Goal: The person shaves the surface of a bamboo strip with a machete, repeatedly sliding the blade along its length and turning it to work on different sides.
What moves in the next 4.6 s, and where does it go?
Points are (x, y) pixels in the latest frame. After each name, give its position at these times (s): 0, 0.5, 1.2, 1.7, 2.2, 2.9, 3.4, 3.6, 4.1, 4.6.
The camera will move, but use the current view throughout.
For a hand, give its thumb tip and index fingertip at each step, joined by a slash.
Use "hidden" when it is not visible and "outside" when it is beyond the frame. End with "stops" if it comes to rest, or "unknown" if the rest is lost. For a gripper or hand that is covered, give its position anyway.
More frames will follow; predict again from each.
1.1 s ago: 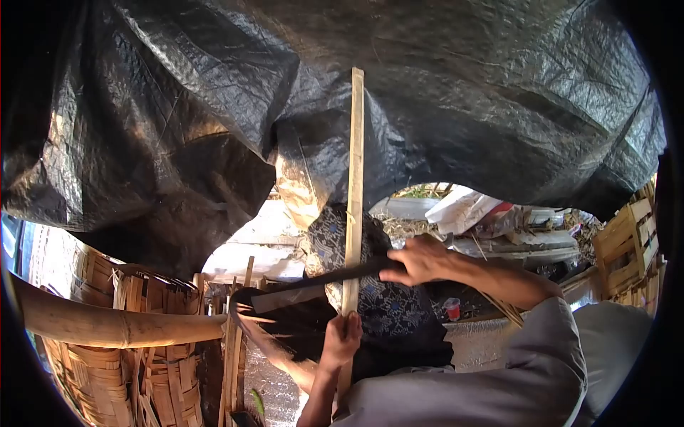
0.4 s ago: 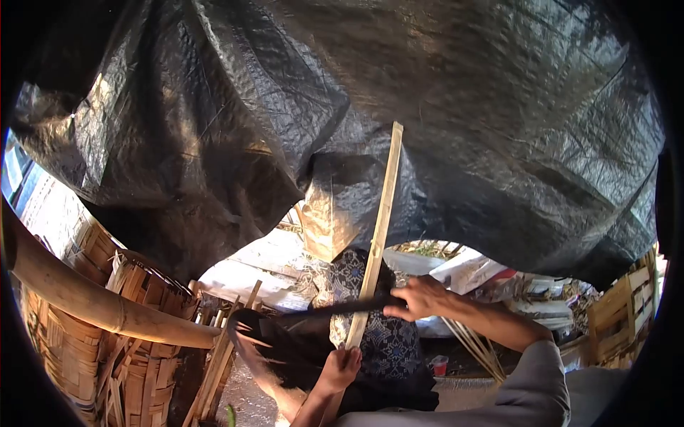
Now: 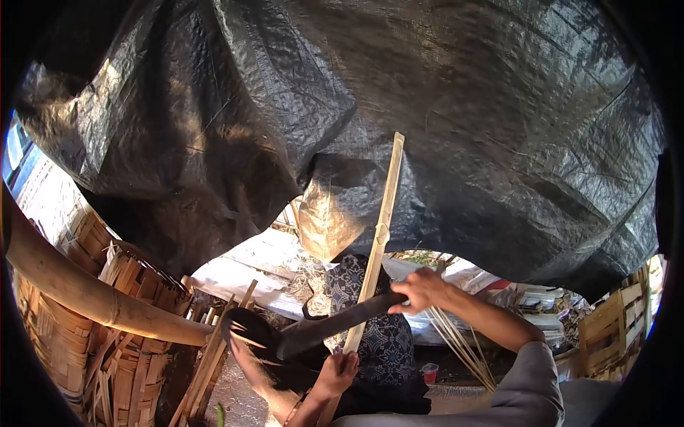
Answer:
long pale bamboo strip: (373, 269) (377, 264) (380, 257) (380, 264) (382, 272) (379, 271) (373, 272) stops
dark-bladed machete: (344, 320) (336, 330) (358, 273) (352, 276) (341, 308) (340, 287) (340, 303) (350, 262) (349, 308) (345, 306)
left hand: (356, 355)/(354, 369) (352, 356)/(353, 369) (364, 330)/(361, 333) (368, 307)/(381, 317) (374, 314)/(377, 312) (370, 314)/(371, 323) (365, 315)/(366, 326) (365, 311)/(366, 326) (366, 308)/(367, 322) (368, 309)/(369, 321)
right hand: (389, 298)/(403, 287) (384, 324)/(398, 301) (389, 308)/(400, 293) (391, 299)/(406, 280) (384, 314)/(399, 291) (382, 306)/(398, 286) (384, 306)/(396, 290) (385, 293)/(400, 281) (392, 302)/(409, 289) (387, 314)/(408, 295)

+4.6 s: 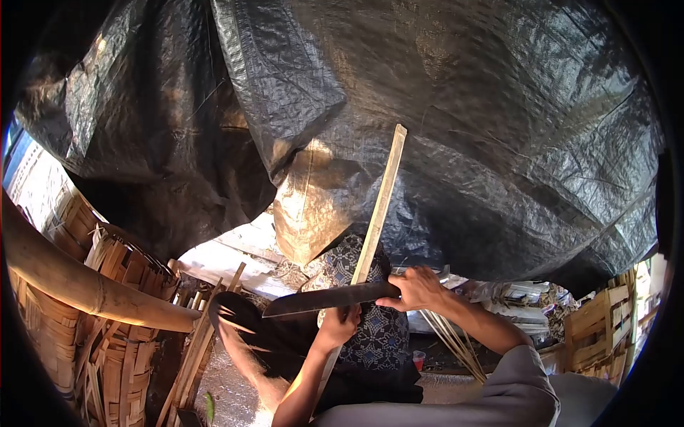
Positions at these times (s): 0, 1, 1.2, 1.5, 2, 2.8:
long pale bamboo strip: (366, 258) (359, 264) (360, 267) (358, 268) (356, 274) (361, 278)
dark-bladed machete: (335, 297) (333, 283) (322, 309) (324, 291) (343, 234) (321, 293)
left hand: (359, 301)/(359, 312) (353, 302)/(353, 316) (352, 305)/(353, 320) (354, 306)/(353, 321) (351, 312)/(349, 328) (350, 323)/(353, 337)
right hand: (378, 306)/(399, 288) (373, 297)/(393, 282) (368, 306)/(390, 291) (366, 300)/(389, 288) (375, 269)/(393, 269) (363, 314)/(385, 292)

